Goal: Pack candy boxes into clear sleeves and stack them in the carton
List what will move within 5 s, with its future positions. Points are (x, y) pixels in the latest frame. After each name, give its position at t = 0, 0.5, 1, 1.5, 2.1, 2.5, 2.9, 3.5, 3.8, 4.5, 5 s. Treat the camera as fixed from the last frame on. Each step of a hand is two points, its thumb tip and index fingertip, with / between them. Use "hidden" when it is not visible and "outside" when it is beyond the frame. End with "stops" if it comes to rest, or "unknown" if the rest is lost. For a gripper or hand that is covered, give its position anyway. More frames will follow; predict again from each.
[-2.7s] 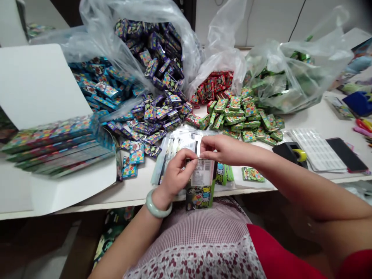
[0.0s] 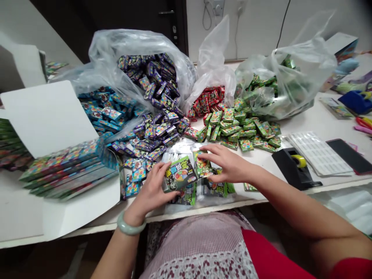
printed clear sleeve with green edge: (180, 174) (181, 176) (170, 170) (164, 169) (173, 175) (179, 175) (180, 182) (181, 179) (180, 179) (175, 174) (167, 174)
red candy box: (192, 133) (192, 133) (192, 133) (186, 124) (212, 161) (204, 165) (203, 174) (203, 168) (199, 169) hidden hidden
left hand: (176, 191)/(172, 164) (179, 195)/(175, 165) (171, 186)/(163, 161) (162, 185)/(152, 161) (172, 189)/(166, 164) (175, 192)/(171, 166) (176, 199)/(172, 169) (177, 198)/(174, 168) (177, 198)/(173, 167) (174, 191)/(166, 164) (167, 190)/(158, 166)
right hand: (211, 175)/(199, 157) (204, 180)/(187, 163) (192, 132)/(192, 130) (190, 130)/(189, 126) (216, 166)/(209, 153) (210, 175)/(196, 155) (209, 182)/(192, 169) (210, 175)/(194, 164) (207, 178)/(194, 166) (190, 147)/(186, 143) (186, 134)/(188, 129)

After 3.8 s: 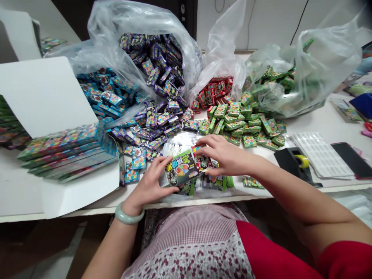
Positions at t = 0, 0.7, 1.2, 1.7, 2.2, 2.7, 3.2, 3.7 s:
printed clear sleeve with green edge: (181, 170) (176, 164) (167, 164) (162, 169) (176, 168) (179, 172) (180, 174) (185, 172)
purple candy box: (191, 125) (191, 125) (191, 123) (208, 128) (209, 153) (203, 165) (203, 163) (210, 166)
left hand: (177, 187)/(174, 157) (174, 180)/(167, 154) (167, 179)/(159, 155) (163, 182)/(154, 158) (173, 184)/(168, 160) (175, 189)/(172, 163) (175, 192)/(174, 164) (177, 191)/(174, 164)
right hand: (209, 170)/(196, 157) (193, 138)/(189, 134) (189, 125)/(191, 120) (206, 132)/(202, 126) (210, 164)/(211, 144) (215, 175)/(198, 160) (213, 170)/(197, 158) (210, 177)/(197, 163)

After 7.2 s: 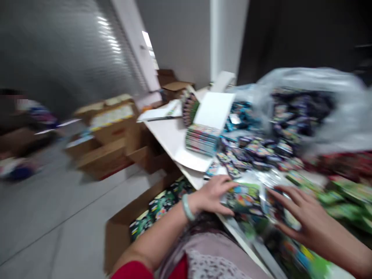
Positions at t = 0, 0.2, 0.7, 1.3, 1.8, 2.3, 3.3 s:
printed clear sleeve with green edge: (244, 199) (245, 191) (254, 201) (267, 199) (269, 232) (270, 228) (275, 228)
blue candy box: (274, 206) (279, 187) (285, 210) hidden hidden hidden hidden
left hand: (239, 222)/(242, 187) (239, 206)/(247, 179) (242, 211)/(252, 186) (261, 219)/(264, 184) (261, 214)/(261, 192) (264, 210)/(268, 193) (278, 201)/(274, 199)
right hand: (277, 215)/(267, 191) (285, 205)/(279, 178) (283, 225)/(271, 187) (284, 203)/(282, 184) (284, 217)/(276, 206) (297, 220)/(295, 215) (290, 210)/(292, 212)

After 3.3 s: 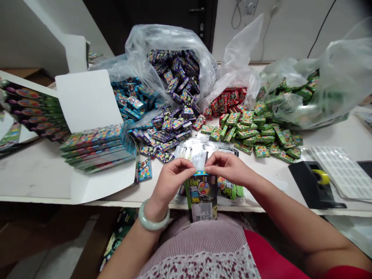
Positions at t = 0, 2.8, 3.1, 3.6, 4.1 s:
printed clear sleeve with green edge: (202, 196) hidden (214, 185) (217, 189) (205, 197)
right hand: (204, 171)/(207, 170) (271, 165)/(269, 163) (272, 165)/(269, 165) (276, 152)/(275, 153) (204, 168)/(205, 167)

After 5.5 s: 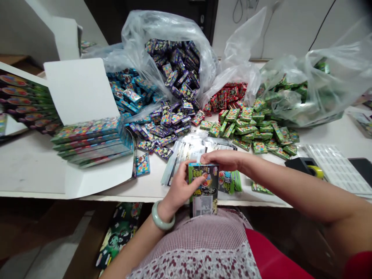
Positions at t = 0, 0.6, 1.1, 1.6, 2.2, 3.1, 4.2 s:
printed clear sleeve with green edge: (203, 191) (49, 113) (81, 122) (80, 119) stops
printed clear sleeve with green edge: hidden (190, 173) (190, 173) (191, 172) (195, 154) (205, 155) (199, 172)
left hand: (202, 176)/(196, 165) (67, 136)/(55, 121) (106, 140)/(98, 122) (190, 171)/(183, 157) (185, 158)/(187, 149) (192, 169)/(192, 166) (190, 154)/(189, 149)
right hand: (202, 167)/(203, 166) (208, 158)/(203, 157) (209, 161)/(206, 162) (192, 161)/(192, 147) (197, 150)/(196, 151) (205, 152)/(203, 147) (205, 185)/(209, 183)

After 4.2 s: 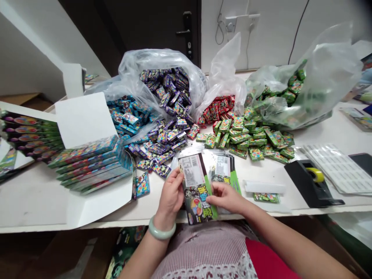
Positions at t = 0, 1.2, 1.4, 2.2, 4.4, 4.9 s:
printed clear sleeve with green edge: (197, 188) (208, 208) (208, 209) (209, 212) (211, 199) (213, 198)
left hand: (186, 171)/(186, 166) (193, 178)/(193, 170) (194, 180)/(193, 179) (193, 182)/(198, 182) (198, 172)/(195, 167) (200, 172)/(197, 168)
right hand: (204, 202)/(209, 198) (214, 173)/(211, 168) (212, 179)/(213, 179) (215, 183)/(213, 181) (262, 167)/(259, 166) (267, 163)/(268, 166)

